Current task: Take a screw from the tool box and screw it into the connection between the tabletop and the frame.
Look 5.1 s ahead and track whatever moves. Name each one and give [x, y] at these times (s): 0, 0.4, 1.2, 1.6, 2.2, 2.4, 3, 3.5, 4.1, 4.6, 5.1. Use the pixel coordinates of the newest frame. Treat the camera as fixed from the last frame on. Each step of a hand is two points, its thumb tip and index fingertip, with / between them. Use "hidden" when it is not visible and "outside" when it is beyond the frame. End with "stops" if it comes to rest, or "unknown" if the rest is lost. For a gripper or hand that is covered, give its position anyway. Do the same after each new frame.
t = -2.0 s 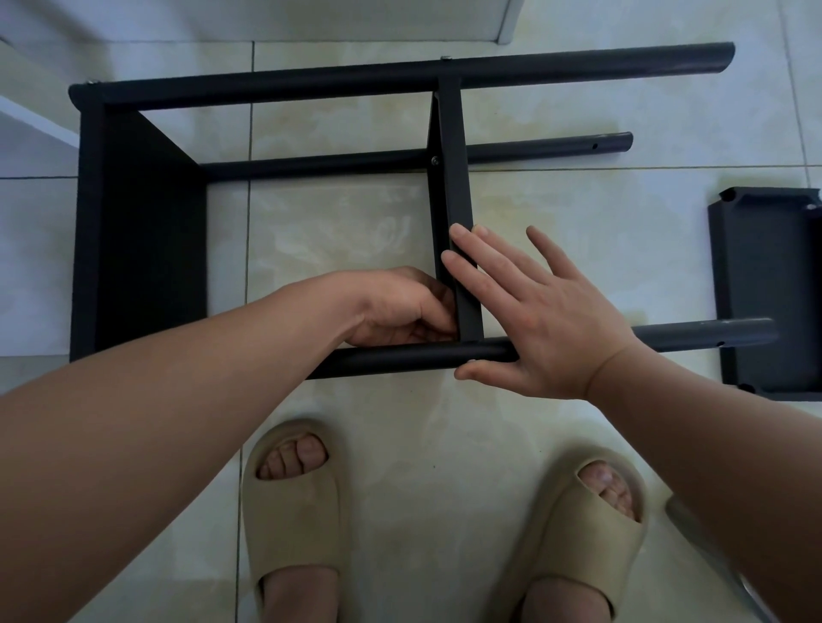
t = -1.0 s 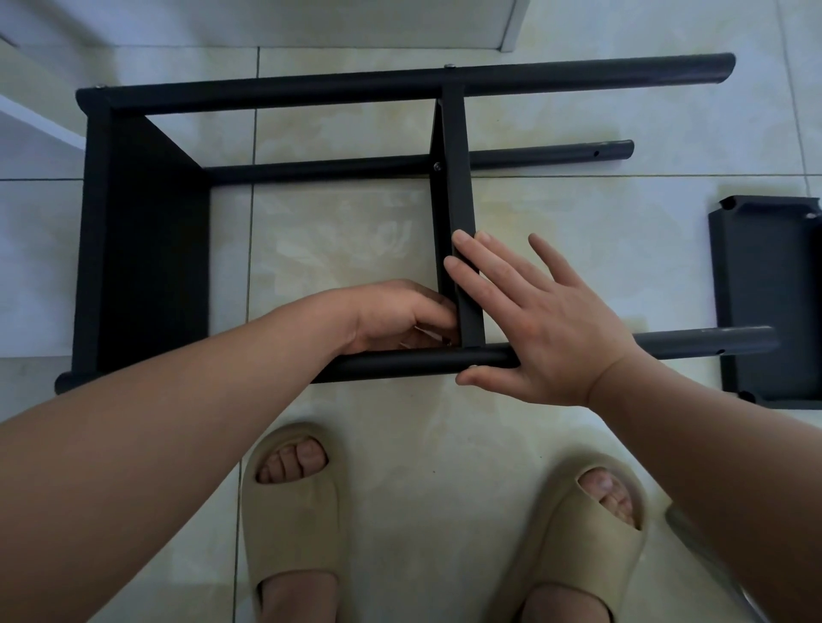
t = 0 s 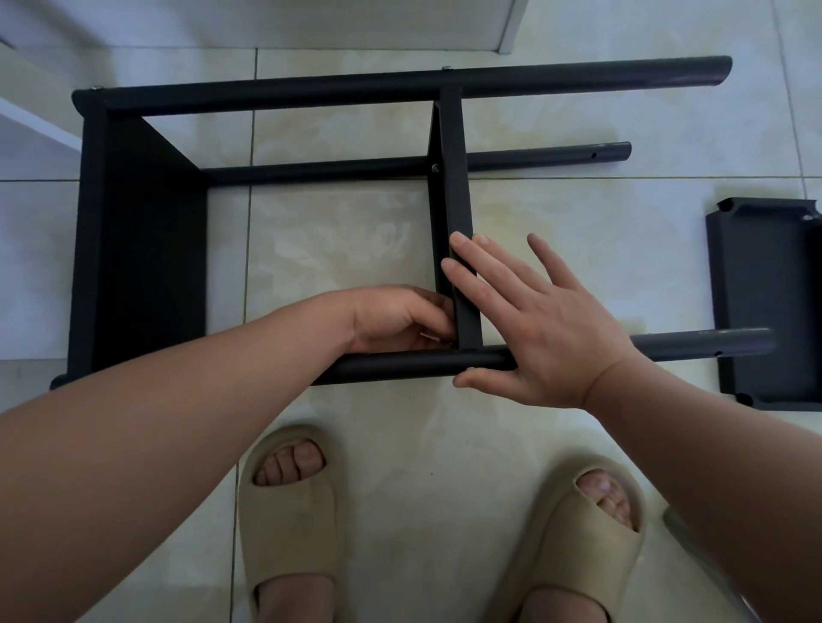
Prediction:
left hand: [457, 338]/[476, 334] [455, 340]/[476, 328] [461, 346]/[470, 346] [459, 345]/[468, 351] [457, 344]/[465, 347] [455, 338]/[469, 335] [460, 337]/[478, 336] [457, 340]/[470, 337] [462, 337]/[474, 342] stops

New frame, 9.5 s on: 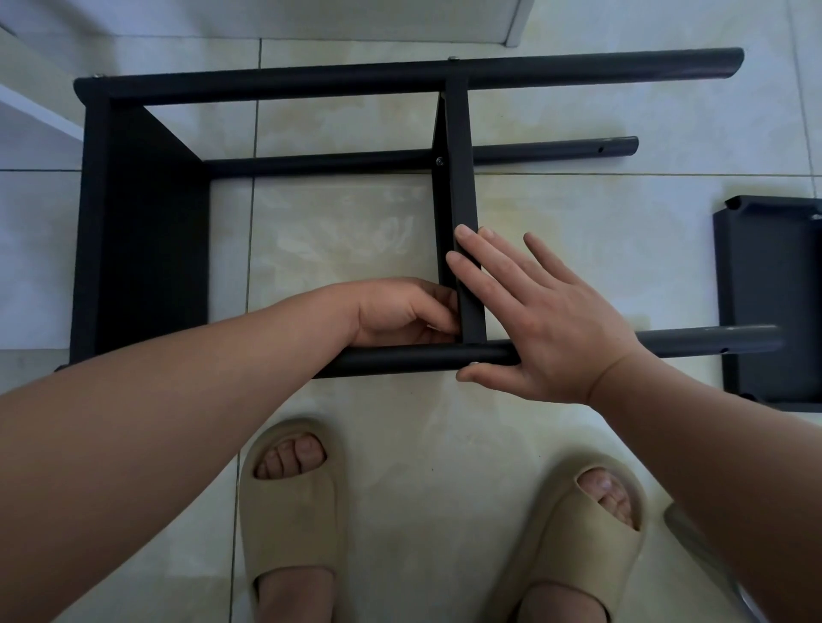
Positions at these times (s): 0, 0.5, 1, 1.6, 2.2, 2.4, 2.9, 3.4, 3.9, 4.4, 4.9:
left hand: [461, 336]/[479, 326] [465, 333]/[476, 336] [467, 331]/[478, 333] [462, 338]/[471, 346] [462, 336]/[472, 342] [461, 335]/[474, 330] [461, 335]/[474, 333] [462, 336]/[481, 330] [460, 336]/[476, 332] stops

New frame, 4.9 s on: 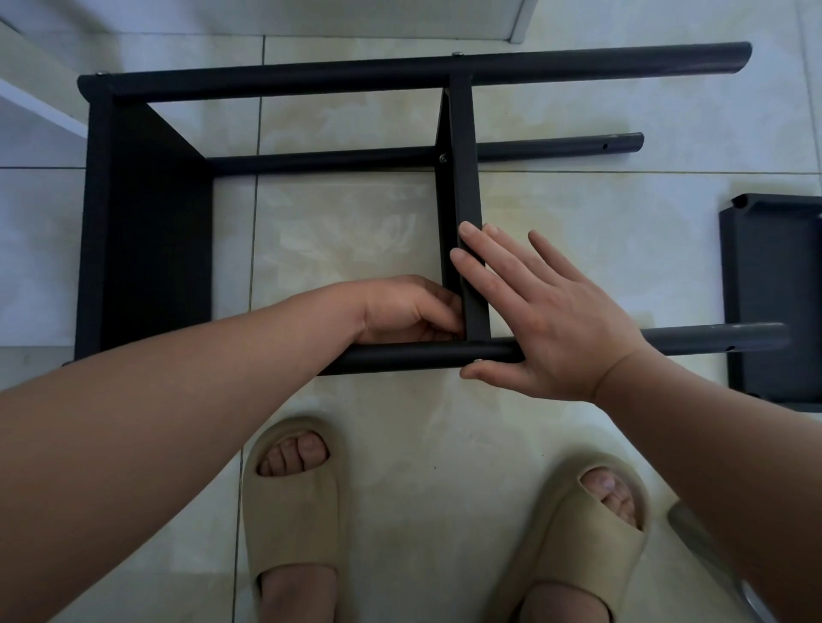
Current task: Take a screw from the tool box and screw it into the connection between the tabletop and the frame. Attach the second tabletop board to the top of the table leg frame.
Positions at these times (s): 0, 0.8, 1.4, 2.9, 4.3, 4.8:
black table leg frame with shelves: [457, 203] [457, 202] [459, 235] outside [668, 94] [668, 94]
left hand: [460, 336]/[476, 333] [442, 325]/[453, 333] [527, 107]/[539, 53] unknown
right hand: [460, 360]/[466, 246] [460, 362]/[462, 250] [545, 360]/[542, 318] unknown

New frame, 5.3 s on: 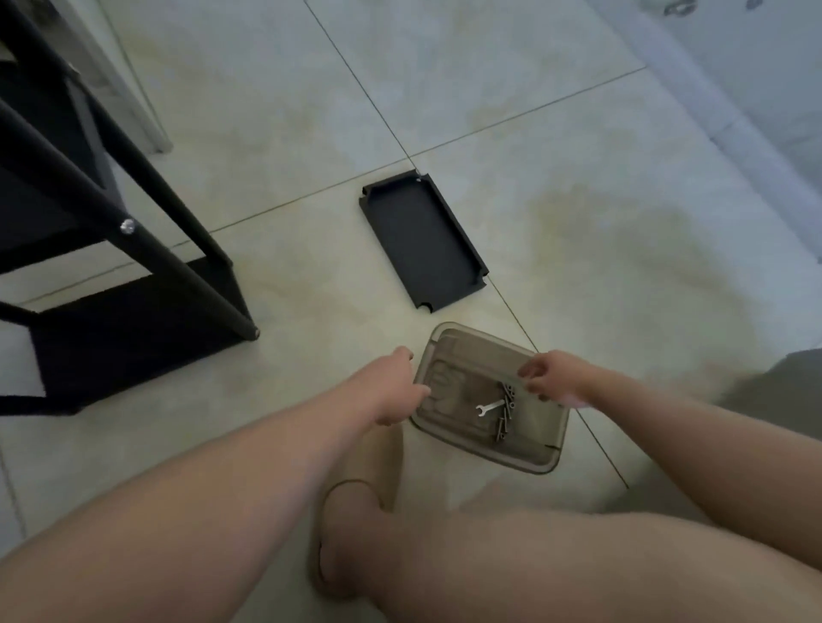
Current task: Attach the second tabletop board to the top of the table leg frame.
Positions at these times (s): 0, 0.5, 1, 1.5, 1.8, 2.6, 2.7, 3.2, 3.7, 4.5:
black tray-shaped tabletop board: [423, 241] [423, 241] [418, 242] [426, 245] [454, 231] hidden hidden hidden hidden hidden
left hand: [428, 385]/[407, 350] [433, 299]/[427, 316] [416, 287]/[417, 293] [383, 261]/[381, 259] [397, 258]/[397, 256] unknown
right hand: [527, 383]/[522, 376] [487, 286]/[491, 297] [458, 268]/[477, 255] [474, 251]/[478, 258] [512, 239]/[505, 247] unknown

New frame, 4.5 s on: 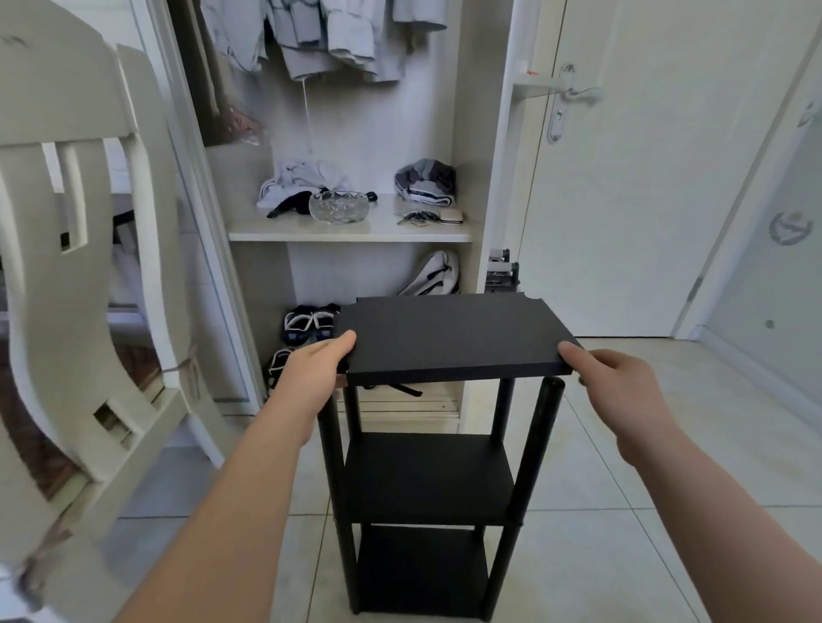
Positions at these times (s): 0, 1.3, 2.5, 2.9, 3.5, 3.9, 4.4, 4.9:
black tray-shaped tabletop board: [452, 334] [438, 347] [436, 355] [438, 350] [439, 353] [439, 357] [438, 364] [438, 366]
left hand: [350, 330]/[357, 343] [335, 346]/[341, 359] [345, 350]/[350, 360] [335, 346]/[349, 354] [343, 355]/[352, 363] [342, 356]/[352, 363] [343, 368]/[353, 372] [344, 372]/[348, 375]
right hand: [560, 342]/[559, 363] [544, 346]/[531, 357] [542, 362]/[533, 372] [544, 353]/[537, 364] [542, 349]/[539, 362] [543, 355]/[539, 366] [541, 369]/[545, 379] [542, 371]/[546, 379]

